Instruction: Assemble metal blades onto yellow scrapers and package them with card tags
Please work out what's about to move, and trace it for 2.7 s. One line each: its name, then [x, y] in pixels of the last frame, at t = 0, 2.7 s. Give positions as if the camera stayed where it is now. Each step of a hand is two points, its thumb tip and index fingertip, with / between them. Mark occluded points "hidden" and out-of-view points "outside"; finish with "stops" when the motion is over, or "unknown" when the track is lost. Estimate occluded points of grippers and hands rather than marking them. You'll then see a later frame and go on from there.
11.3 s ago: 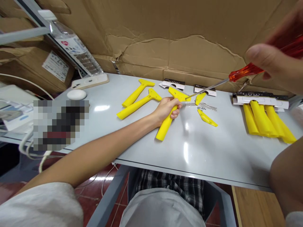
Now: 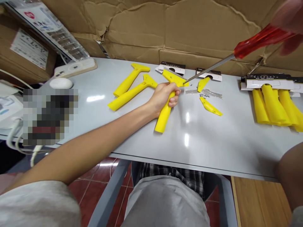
left hand: [179, 89]/[175, 90] [183, 91]/[180, 92]

